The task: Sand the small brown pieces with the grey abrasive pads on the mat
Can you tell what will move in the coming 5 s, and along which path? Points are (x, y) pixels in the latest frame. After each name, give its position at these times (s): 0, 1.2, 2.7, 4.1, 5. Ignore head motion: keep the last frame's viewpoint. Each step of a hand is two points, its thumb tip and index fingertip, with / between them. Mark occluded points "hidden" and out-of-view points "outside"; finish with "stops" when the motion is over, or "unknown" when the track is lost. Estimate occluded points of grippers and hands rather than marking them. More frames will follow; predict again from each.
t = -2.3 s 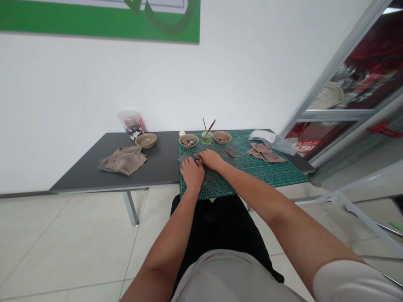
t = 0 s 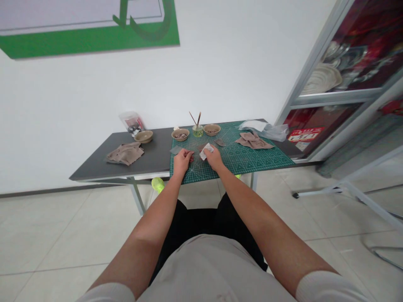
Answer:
grey abrasive pad: (206, 151) (202, 149) (195, 152) (195, 153) (194, 149)
right hand: (204, 149)/(203, 150) (203, 150)/(206, 150) (196, 156)/(191, 149) (199, 157)/(190, 149) (196, 153)/(191, 149)

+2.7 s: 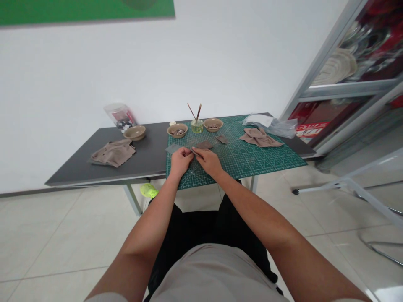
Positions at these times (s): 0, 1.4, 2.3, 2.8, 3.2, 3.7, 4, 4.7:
grey abrasive pad: (195, 153) (195, 153) (194, 149) (196, 151) (201, 147) stops
right hand: (197, 156)/(190, 149) (199, 158)/(189, 148) (196, 153)/(190, 149) (193, 155)/(195, 149) (199, 151)/(201, 141) (195, 149)/(200, 146) (194, 150)/(195, 148) (195, 150)/(195, 149)

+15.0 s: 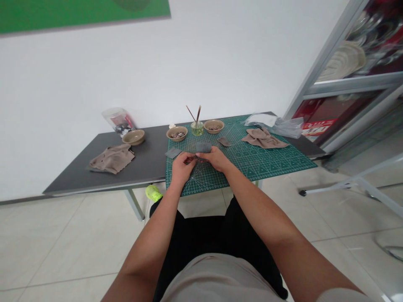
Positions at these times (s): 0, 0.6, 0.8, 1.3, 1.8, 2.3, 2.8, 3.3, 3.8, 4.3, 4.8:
grey abrasive pad: (203, 148) (202, 150) (201, 151) (203, 150) (200, 149) (199, 151) (199, 151) (200, 151) (201, 150) (189, 170) (186, 168)
small brown piece: (195, 158) (194, 159) (194, 160) (195, 158) (193, 158) (191, 159) (192, 161) (193, 159) (193, 159) (169, 157) (183, 161)
left hand: (195, 160)/(196, 159) (195, 161)/(196, 162) (194, 162)/(196, 164) (197, 160)/(196, 158) (195, 160)/(194, 156) (193, 161)/(195, 160) (193, 162)/(196, 163) (195, 161)/(196, 161) (196, 161)/(195, 159) (174, 159)/(174, 155) (184, 165)/(184, 162)
right hand: (196, 155)/(197, 153) (195, 159)/(195, 155) (194, 160)/(196, 156) (197, 156)/(200, 153) (198, 153)/(197, 150) (193, 159)/(194, 156) (194, 159)/(196, 156) (195, 158)/(196, 155) (197, 156)/(197, 152) (192, 174)/(186, 164) (186, 168)/(182, 159)

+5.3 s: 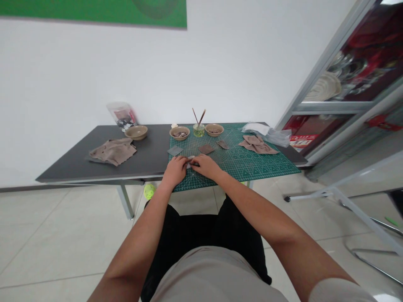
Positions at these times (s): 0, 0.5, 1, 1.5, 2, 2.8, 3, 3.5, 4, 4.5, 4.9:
small brown piece: (191, 162) (194, 159) (191, 160) (189, 161) (194, 161) (195, 160) (192, 160) (185, 165) (192, 162) (191, 159) (209, 157)
right hand: (192, 165)/(190, 164) (192, 163)/(192, 164) (191, 163)/(191, 164) (190, 163)/(190, 163) (193, 163)/(192, 163) (194, 162)/(194, 163) (190, 163)/(191, 165) (187, 164)/(187, 167) (189, 163)/(190, 165) (190, 161)/(191, 163) (206, 158)/(208, 156)

